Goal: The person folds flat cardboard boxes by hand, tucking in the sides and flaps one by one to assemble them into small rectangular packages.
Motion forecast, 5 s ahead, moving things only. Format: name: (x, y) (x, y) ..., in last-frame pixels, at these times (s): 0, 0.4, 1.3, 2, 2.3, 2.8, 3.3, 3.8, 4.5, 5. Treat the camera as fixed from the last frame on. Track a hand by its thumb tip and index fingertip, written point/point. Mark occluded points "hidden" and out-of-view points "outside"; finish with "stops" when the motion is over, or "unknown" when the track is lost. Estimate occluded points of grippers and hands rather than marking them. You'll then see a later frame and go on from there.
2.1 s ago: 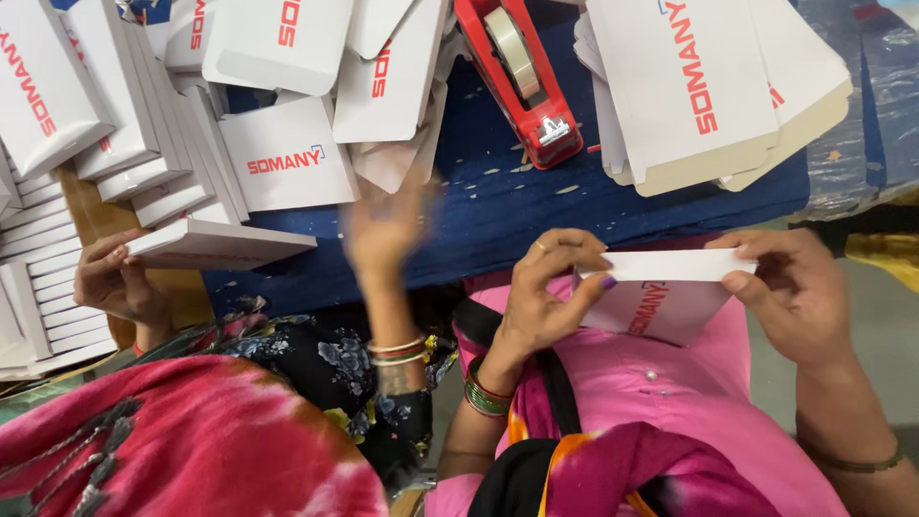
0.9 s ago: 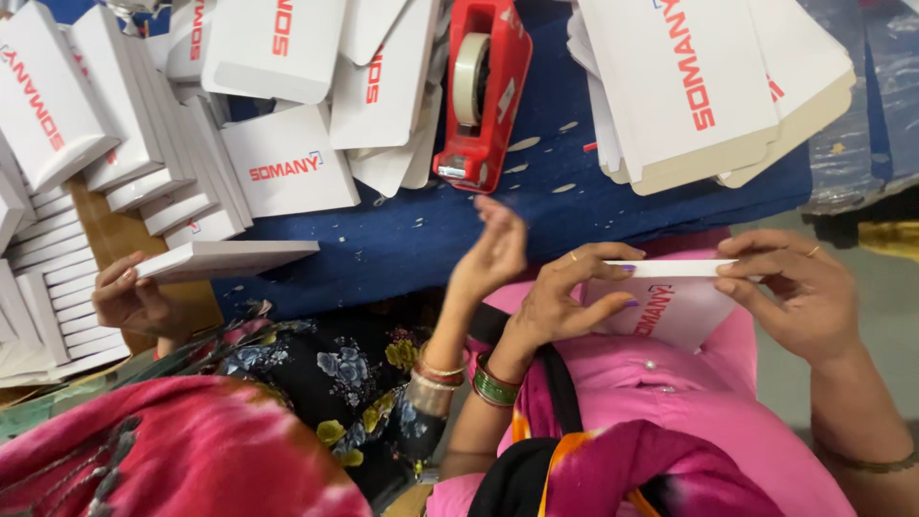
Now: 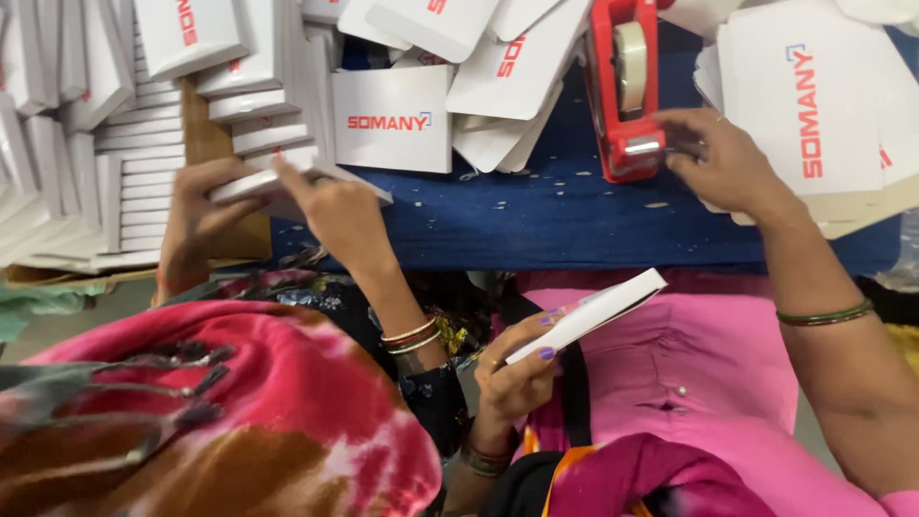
white SOMANY cardboard box: (589, 316) (595, 318) (594, 319) (683, 288) (696, 295) (677, 286) (680, 280) (680, 277) (658, 291) (650, 293)
left hand: (560, 344)/(547, 346) (569, 346)/(557, 348) (565, 343)/(555, 344) (641, 321)/(643, 319) (648, 345)/(660, 342) (650, 315)/(637, 309) (655, 320)/(635, 318) (651, 317)/(636, 319) (618, 316)/(601, 280) (603, 322)/(622, 285)
right hand: (662, 158)/(652, 125) (637, 116)/(640, 136) (703, 215)/(704, 213) (682, 323)/(686, 308) (693, 320)/(754, 239) (690, 336)/(739, 260) (712, 353)/(720, 301) (688, 315)/(701, 278) (659, 313)/(684, 279) (668, 313)/(679, 291)

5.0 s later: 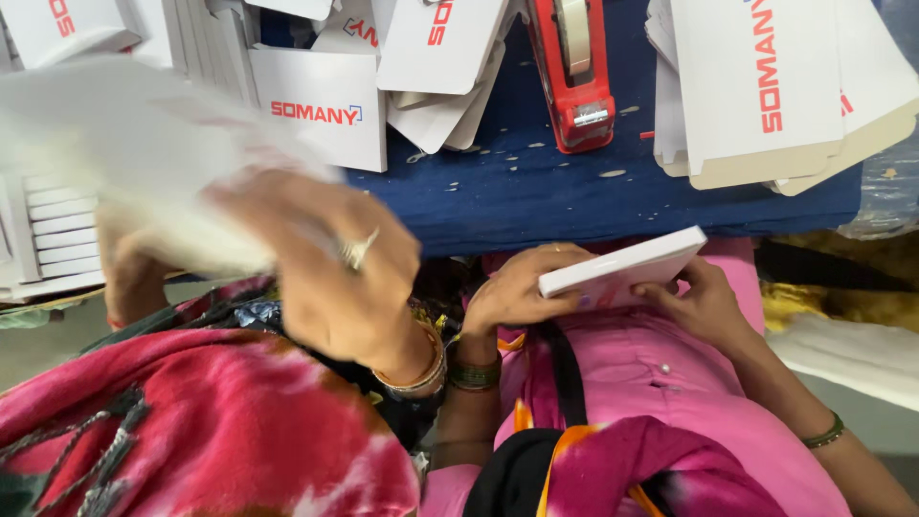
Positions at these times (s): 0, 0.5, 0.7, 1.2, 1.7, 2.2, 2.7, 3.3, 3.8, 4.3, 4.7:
white SOMANY cardboard box: (625, 273) (445, 3) outside stops
white SOMANY cardboard box: (760, 72) (760, 72) (760, 72) (749, 117) (600, 202) (648, 217) (667, 246) (665, 273) (632, 210) (628, 212) (628, 247)
left hand: (578, 305)/(596, 266) (571, 289)/(563, 241) (570, 301)/(565, 257) (618, 311)/(629, 276) (563, 252)/(563, 223) (580, 281)/(594, 252) (550, 324)/(673, 214) (605, 321)/(641, 226) (619, 294)/(561, 191) (607, 307)/(569, 202) (588, 335)/(563, 208)
right hand: (643, 288)/(653, 265) outside (599, 60)/outside (687, 230)/(729, 163) (699, 275)/(709, 229) (630, 262)/(642, 214) (696, 307)/(677, 266) (729, 201)/(684, 173) (660, 249)/(660, 152) (666, 283)/(667, 172) (681, 282)/(633, 216)

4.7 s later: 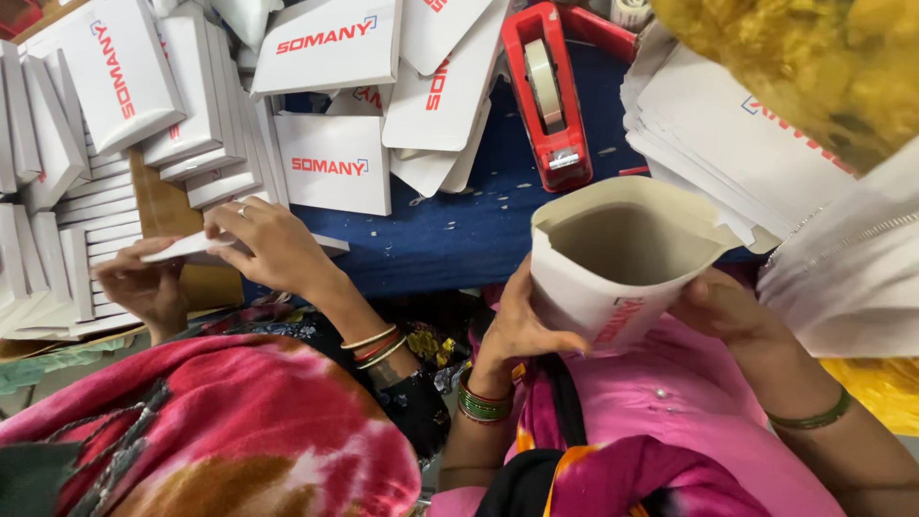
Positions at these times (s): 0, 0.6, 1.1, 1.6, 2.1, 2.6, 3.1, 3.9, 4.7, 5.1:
white SOMANY cardboard box: (620, 269) (589, 273) (611, 242) (598, 259) (592, 216) (636, 274) (643, 277) (616, 149) (684, 293) (709, 188)
left hand: (591, 355)/(561, 232) (574, 285)/(568, 265) (579, 288)/(559, 242) (560, 284)/(548, 250) (574, 284)/(557, 242) (582, 288)/(566, 244) (586, 274)/(572, 254) (549, 162)/(534, 145) (611, 229)/(600, 207) (645, 173)/(649, 147)
right hand: (680, 300)/(634, 236) (644, 320)/(611, 258) (610, 277)/(618, 243) (630, 276)/(633, 246) (681, 281)/(683, 222) (691, 284)/(739, 214) (699, 259)/(719, 231) (689, 124)/(704, 101) (766, 206)/(762, 189) (818, 156)/(808, 139)

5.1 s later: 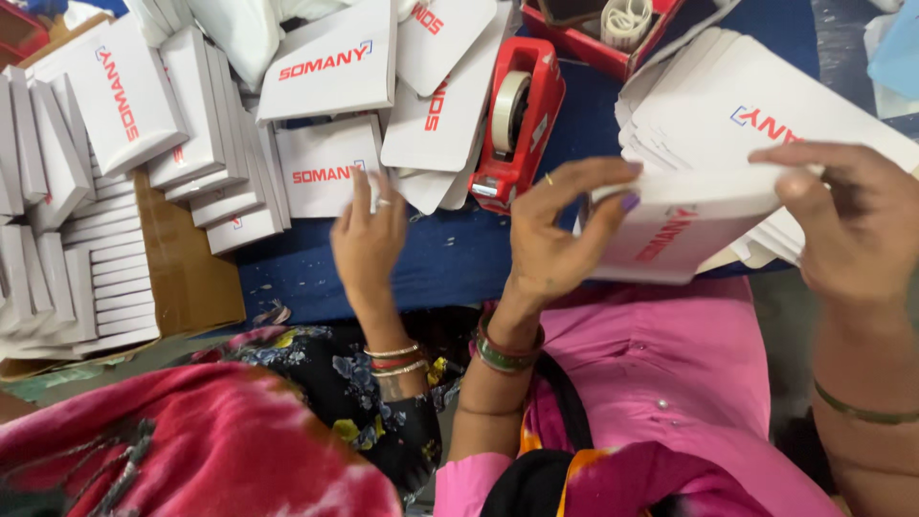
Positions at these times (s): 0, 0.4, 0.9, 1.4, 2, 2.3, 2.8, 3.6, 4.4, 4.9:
white SOMANY cardboard box: (678, 223) (702, 247) (653, 171) (669, 156) (553, 356) (555, 368) (567, 370) (544, 360) (571, 277) (538, 266)
red tape dispenser: (517, 124) (517, 124) (517, 124) (517, 124) (510, 135) (535, 134) stops
left hand: (620, 204)/(621, 180) (625, 246)/(626, 225) (572, 197)/(573, 181) (605, 174)/(592, 175) (537, 421)/(533, 423) (532, 419)/(526, 424) (539, 403)/(530, 410) (518, 393)/(503, 404) (350, 232)/(354, 228) (523, 310)/(524, 271)
right hand: (788, 186)/(779, 169) (793, 245)/(787, 214) (721, 176)/(715, 168) (735, 159)/(729, 146) (514, 228)/(532, 173) (574, 203)/(567, 167) (579, 151)/(589, 163) (648, 250)/(650, 255) (609, 305)/(641, 231) (554, 278)/(609, 171)

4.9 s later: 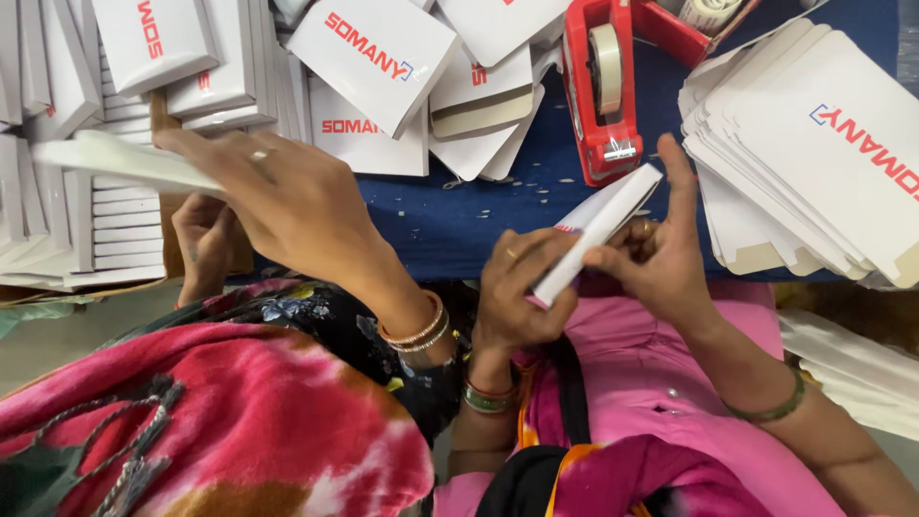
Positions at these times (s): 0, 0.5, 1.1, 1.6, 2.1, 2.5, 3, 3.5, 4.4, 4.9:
white SOMANY cardboard box: (596, 233) (635, 122) (339, 18) stops
white SOMANY cardboard box: (847, 144) (847, 144) (847, 144) (848, 182) (703, 228) (692, 258) (659, 338) (638, 345) (596, 260) (534, 307)
left hand: (560, 280)/(571, 239) (510, 271)/(468, 210) (580, 307)/(569, 262) (657, 335)/(668, 306) (629, 305)/(610, 242) (614, 308)/(628, 283) (595, 404)/(648, 322) (431, 278)/(423, 216) (503, 300)/(524, 239) (541, 375)/(550, 287)
right hand: (594, 252)/(671, 145) (661, 137)/(671, 106) (745, 188)/(801, 132) (795, 270)/(794, 233) (773, 269)/(793, 250) (692, 286)/(728, 237) (682, 367)/(628, 351) (675, 357)/(647, 353) (647, 257)/(608, 195) (551, 298)/(607, 190)

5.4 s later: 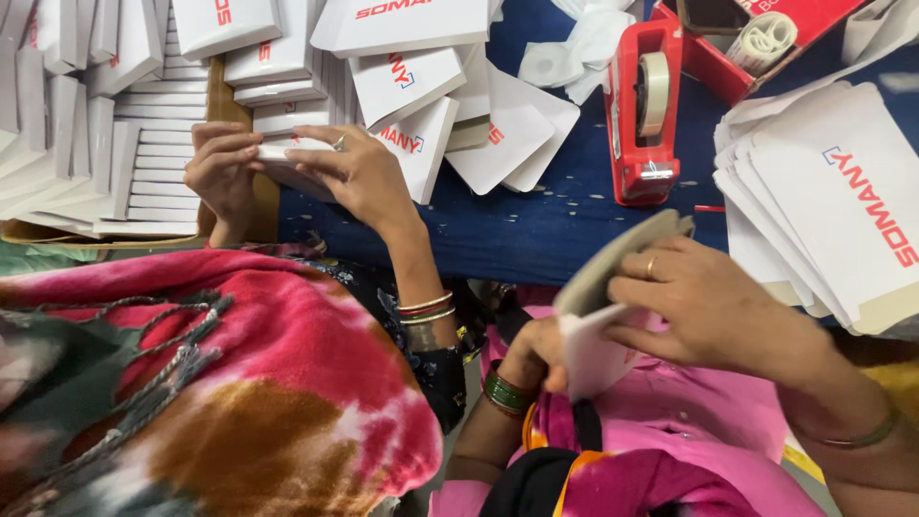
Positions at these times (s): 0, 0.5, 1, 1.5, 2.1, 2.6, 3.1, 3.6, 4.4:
white SOMANY cardboard box: (610, 309) (659, 311) (671, 303) (668, 272) (679, 267) (649, 285) (653, 285) (651, 292) (673, 273)
left hand: (583, 396)/(638, 315) (615, 377)/(673, 293) (611, 333)/(643, 244) (617, 281)/(614, 230) (653, 314)/(649, 269) (624, 337)/(631, 281) (609, 314)/(614, 282) (610, 327)/(614, 283) (617, 297)/(607, 268)
right hand: (613, 335)/(600, 290) (693, 358)/(666, 338) (791, 285)/(707, 213) (729, 285)/(682, 211) (702, 288)/(701, 221) (651, 309)/(666, 254) (698, 284)/(680, 255) (700, 318)/(668, 251) (702, 280)/(738, 236)

